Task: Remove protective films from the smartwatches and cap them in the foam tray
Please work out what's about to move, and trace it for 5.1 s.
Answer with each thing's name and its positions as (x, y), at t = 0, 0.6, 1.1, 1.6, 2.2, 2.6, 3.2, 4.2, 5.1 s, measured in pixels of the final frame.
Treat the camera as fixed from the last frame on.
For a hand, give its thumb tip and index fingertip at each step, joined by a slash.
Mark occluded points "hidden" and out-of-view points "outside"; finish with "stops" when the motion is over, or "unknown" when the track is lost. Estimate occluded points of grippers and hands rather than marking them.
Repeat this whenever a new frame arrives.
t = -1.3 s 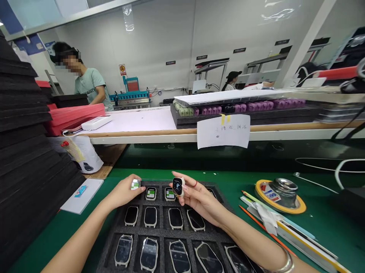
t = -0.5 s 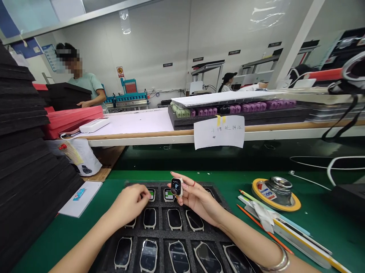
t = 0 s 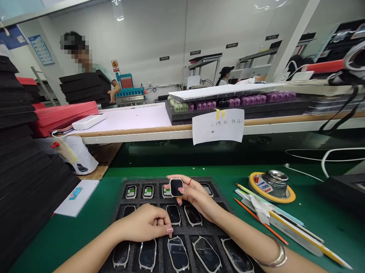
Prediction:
silver smartwatch body: (176, 187) (185, 182) (191, 183) (190, 183) (188, 184) (187, 184) (187, 184) (185, 193) (217, 210)
silver smartwatch body: (193, 215) (193, 215) (197, 214) (196, 217) (188, 210) (177, 213) (159, 210) (155, 204) (155, 202)
left hand: (173, 231)/(170, 236) (174, 210)/(179, 209) (202, 219)/(194, 216) (201, 223)/(191, 221) (193, 212)/(191, 206) (193, 229)/(189, 214) (170, 214)/(169, 209) (165, 204)/(165, 201) (167, 202)/(165, 199)
right hand: (176, 186)/(168, 177) (190, 177)/(179, 166) (194, 180)/(185, 167) (192, 182)/(185, 167) (191, 184)/(183, 169) (190, 184)/(182, 169) (190, 184)/(182, 170) (183, 196)/(177, 182) (217, 218)/(202, 196)

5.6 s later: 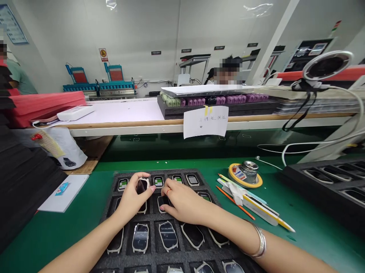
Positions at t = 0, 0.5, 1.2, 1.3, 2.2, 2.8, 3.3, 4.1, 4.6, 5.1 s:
silver smartwatch body: (142, 185) (142, 186) (144, 190) (144, 190) (145, 190) (145, 190) (146, 190) (146, 190) (152, 187) (154, 187)
silver smartwatch body: (163, 203) (170, 186) (164, 185) (164, 185) (162, 188) (161, 189) (162, 189) (162, 188) (168, 184) (169, 184)
left hand: (153, 185)/(149, 177) (149, 186)/(151, 183) (153, 189)/(155, 185) (153, 190)/(155, 186) (154, 189)/(154, 187) (155, 189)/(155, 188) (155, 189)/(155, 188) (155, 190)/(155, 188) (159, 195)/(157, 179) (156, 187)/(158, 176)
right hand: (163, 208)/(161, 199) (165, 175)/(161, 181) (169, 179)/(159, 172) (169, 182)/(159, 172) (167, 190)/(157, 179) (167, 191)/(156, 178) (167, 192)/(156, 179) (167, 190)/(155, 177) (168, 182)/(161, 175) (167, 188)/(161, 177)

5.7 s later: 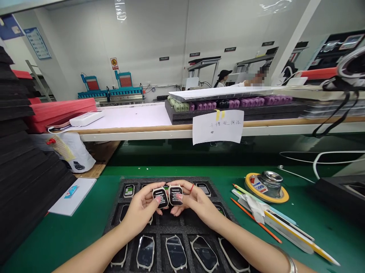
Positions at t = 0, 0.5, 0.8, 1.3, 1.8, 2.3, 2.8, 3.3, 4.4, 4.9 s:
silver smartwatch body: (160, 198) (164, 203) (166, 216) stops
silver smartwatch body: (176, 196) (188, 205) (189, 213) (189, 215) (189, 217) stops
silver smartwatch body: (124, 213) (124, 213) (124, 213) (125, 217) (124, 209) (153, 195) (150, 200) stops
silver smartwatch body: hidden hidden hidden (145, 215) (148, 216) (171, 188) (165, 195) stops
left hand: (163, 195)/(165, 184) (168, 213)/(170, 191) (172, 223)/(177, 206) (128, 205)/(127, 212) (131, 202)/(129, 200) (162, 189)/(161, 189) (161, 201)/(160, 194) (159, 196)/(159, 195) stops
right hand: (174, 193)/(168, 186) (187, 214)/(177, 192) (187, 206)/(180, 202) (153, 215)/(152, 208) (147, 220)/(145, 214) (171, 184)/(163, 176) (170, 196)/(160, 181) (171, 199)/(160, 184) stops

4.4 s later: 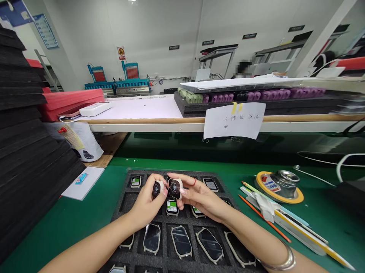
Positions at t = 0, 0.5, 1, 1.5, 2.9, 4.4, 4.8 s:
silver smartwatch body: (157, 189) (157, 189) (158, 188) (161, 187) (164, 186) (130, 203) (130, 203)
silver smartwatch body: (175, 188) (175, 189) (174, 189) (177, 182) (179, 184) (148, 215) (148, 215)
silver smartwatch body: (127, 241) (127, 241) (127, 241) (127, 241) (127, 241) (126, 231) (159, 188)
silver smartwatch body: (152, 238) (152, 238) (152, 238) (152, 238) (152, 238) (156, 231) (176, 190)
left hand: (166, 188)/(165, 186) (166, 187)/(165, 186) (166, 186)/(166, 186) (172, 193)/(165, 178) (168, 185)/(169, 175) (135, 235)/(131, 236) (168, 188)/(165, 184)
right hand: (180, 190)/(168, 175) (179, 191)/(168, 176) (179, 191)/(168, 176) (180, 179)/(171, 169) (177, 189)/(172, 173) (154, 233)/(149, 234) (181, 189)/(169, 173)

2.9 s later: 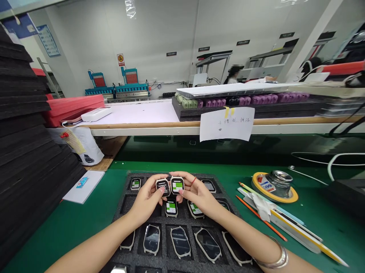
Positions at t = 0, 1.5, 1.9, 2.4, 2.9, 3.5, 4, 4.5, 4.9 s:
silver smartwatch body: (163, 187) (131, 205) stops
silver smartwatch body: (177, 185) (146, 214) stops
silver smartwatch body: (128, 240) (127, 232) (158, 190) (155, 194) stops
silver smartwatch body: (152, 239) (155, 231) (174, 191) (172, 194) stops
left hand: (166, 186)/(168, 177) (136, 235)/(132, 236) (166, 189)/(164, 186) (165, 194)/(163, 185) (165, 196)/(165, 192) stops
right hand: (176, 190)/(170, 175) (154, 232)/(149, 233) (179, 189)/(168, 175) (178, 195)/(167, 179) (179, 195)/(168, 181) stops

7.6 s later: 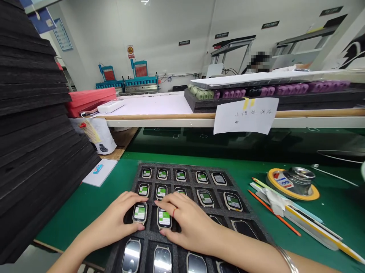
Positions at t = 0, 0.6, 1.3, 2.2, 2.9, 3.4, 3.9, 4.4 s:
silver smartwatch body: (190, 223) (190, 225) (174, 185) (177, 190) stops
silver smartwatch body: (217, 228) (217, 230) (200, 187) (199, 189) (200, 192) (199, 192) stops
left hand: (142, 223)/(150, 200) (193, 230)/(186, 216) (185, 184)/(182, 179) (185, 190)/(186, 190) (186, 192)/(186, 192) (185, 193)/(186, 192) (185, 193)/(186, 192) (188, 197)/(185, 185)
right hand: (163, 231)/(154, 202) (218, 228)/(208, 223) (202, 183)/(188, 171) (204, 195)/(191, 178) (204, 197)/(190, 180) (204, 196)/(189, 179) (204, 196)/(189, 179) (204, 191)/(190, 176)

